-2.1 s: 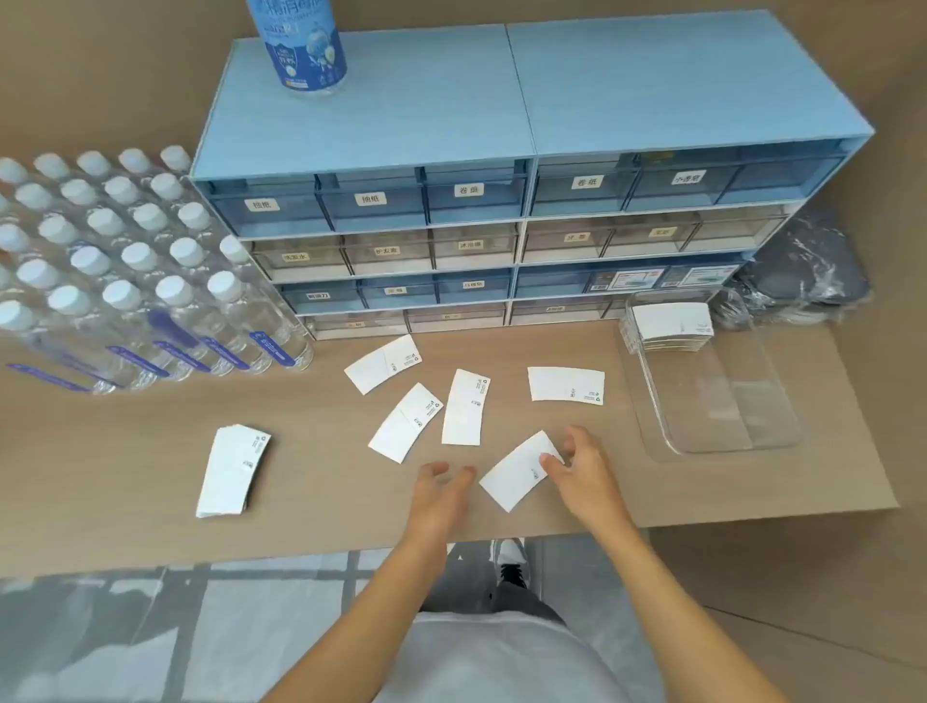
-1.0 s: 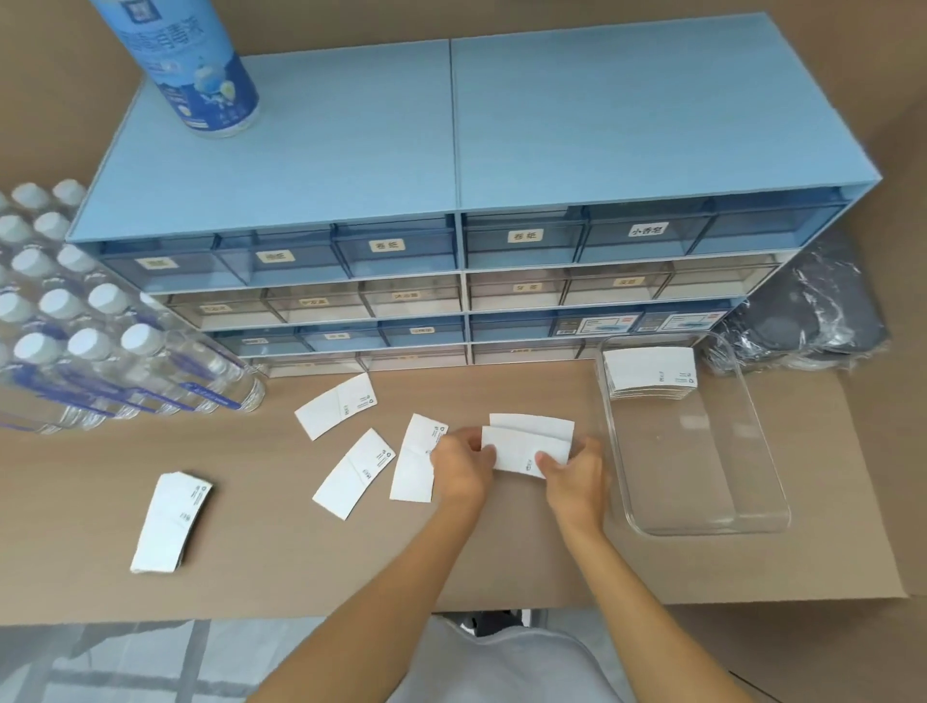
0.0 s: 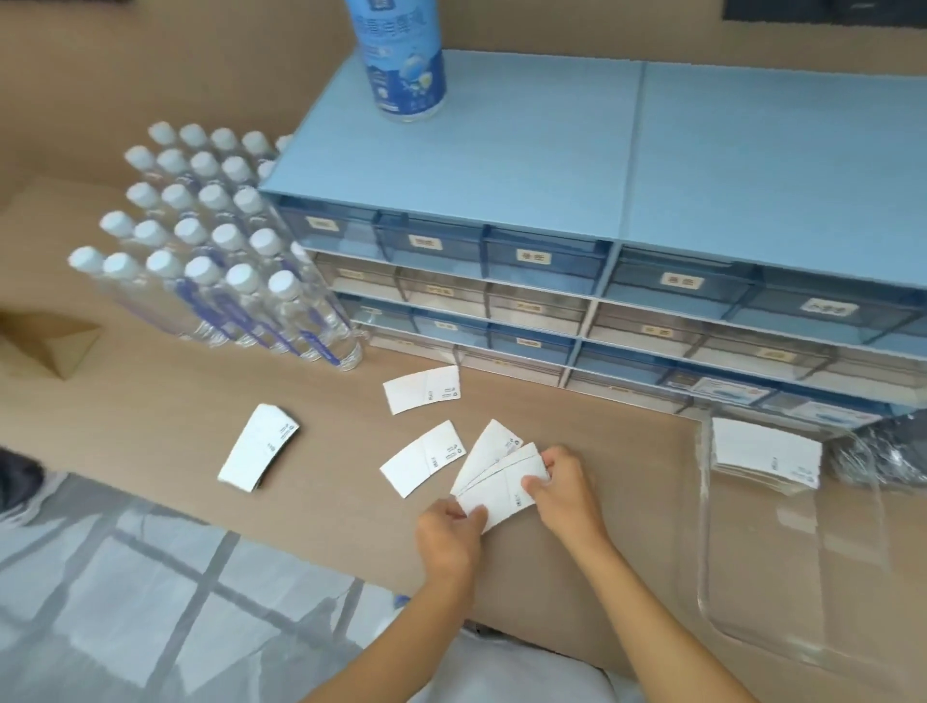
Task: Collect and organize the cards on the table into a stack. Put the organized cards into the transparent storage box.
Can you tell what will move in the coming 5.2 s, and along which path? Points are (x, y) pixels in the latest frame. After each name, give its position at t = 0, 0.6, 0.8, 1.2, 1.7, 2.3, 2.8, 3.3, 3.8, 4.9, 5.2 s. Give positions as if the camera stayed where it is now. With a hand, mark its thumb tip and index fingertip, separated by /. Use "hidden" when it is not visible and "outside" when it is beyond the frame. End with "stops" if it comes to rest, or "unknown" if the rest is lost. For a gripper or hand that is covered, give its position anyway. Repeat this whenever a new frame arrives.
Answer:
white paper card (growing stack): (503, 491) (465, 465) (470, 468) (471, 477) (423, 460) (427, 456) (427, 389) (426, 394) (479, 456) (512, 499) (509, 499)
left hand: (479, 510)/(471, 524) (453, 488)/(438, 496) (455, 492)/(443, 499) (450, 497)/(430, 502) (394, 475)/(390, 482) (390, 474)/(385, 471) (395, 392)/(390, 398) (398, 396)/(381, 395) (449, 460)/(440, 446) (478, 485)/(480, 466) (474, 482)/(484, 472)
right hand: (530, 480)/(537, 473) (484, 444)/(496, 430) (490, 450)/(501, 438) (497, 470)/(507, 450) (448, 440)/(460, 444) (449, 451)/(455, 445) (445, 387)/(452, 387) (447, 391)/(464, 382) (500, 464)/(503, 439) (550, 497)/(540, 478) (550, 498)/(535, 483)

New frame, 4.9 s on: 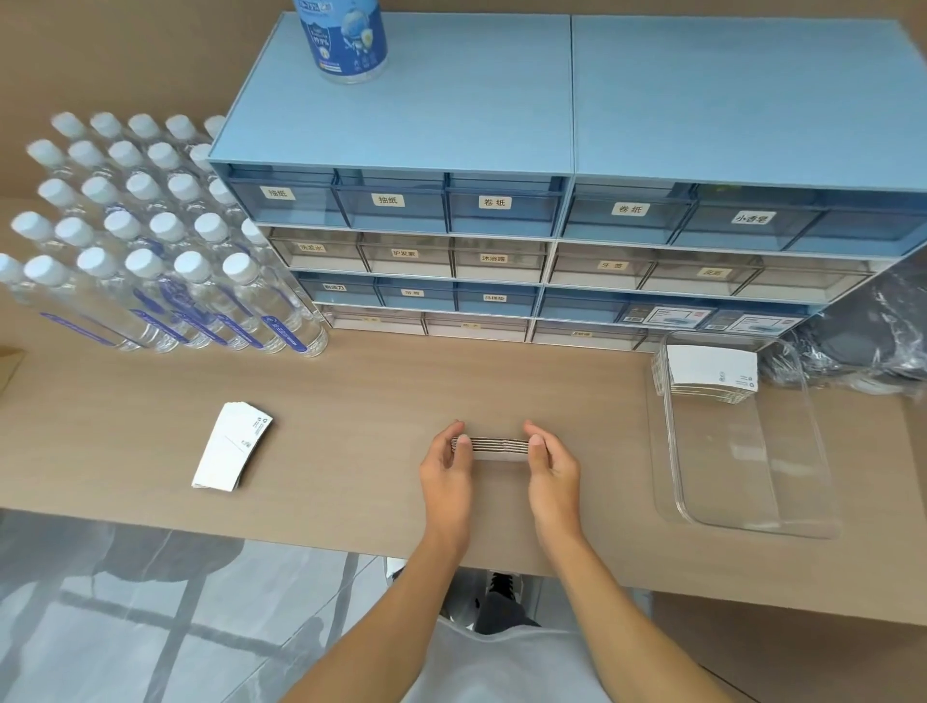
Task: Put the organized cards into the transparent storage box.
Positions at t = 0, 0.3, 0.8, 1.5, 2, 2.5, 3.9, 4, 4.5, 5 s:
white paper card (growing stack): (498, 448) (496, 449) (495, 446) (302, 471) (209, 460) (208, 451) (515, 438) (518, 442) (515, 459) (514, 454)
left hand: (465, 440)/(464, 423) (460, 438)/(468, 428) (472, 438)/(469, 431) (277, 481)/(262, 485) (198, 477)/(186, 501) (192, 460)/(180, 486) (495, 457)/(488, 422) (499, 460)/(489, 421) (511, 479)/(485, 423) (499, 479)/(493, 426)
right hand: (533, 439)/(522, 425) (534, 440)/(517, 430) (531, 434)/(517, 433) (321, 456)/(328, 440) (208, 444)/(230, 414) (207, 440)/(234, 401) (524, 455)/(544, 421) (526, 460)/(546, 421) (555, 442)/(545, 431) (558, 442)/(540, 442)

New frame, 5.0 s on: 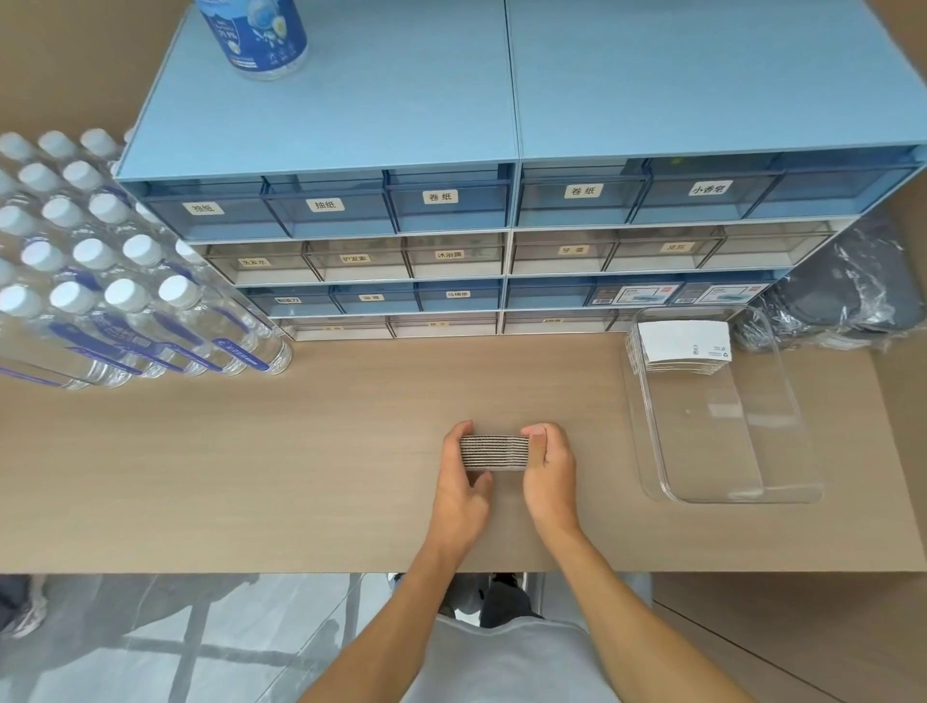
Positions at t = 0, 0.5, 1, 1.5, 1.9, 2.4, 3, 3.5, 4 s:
white paper card (growing stack): (495, 452) (502, 451) (502, 452) (497, 452) (495, 448) (514, 423) (677, 394) (719, 392) (689, 380)
left hand: (482, 480)/(471, 426) (468, 437)/(480, 431) (466, 437)/(484, 433) (489, 479)/(485, 432) (489, 467)/(486, 432) (503, 433)/(488, 414) (665, 401)/(640, 387) (726, 397)/(727, 414) (694, 389)/(701, 405)
right hand: (538, 435)/(520, 436) (539, 436)/(521, 435) (539, 435)/(522, 437) (536, 438)/(523, 438) (537, 422)/(524, 434) (533, 424)/(533, 409) (704, 406)/(696, 394) (729, 397)/(723, 411) (703, 389)/(682, 406)

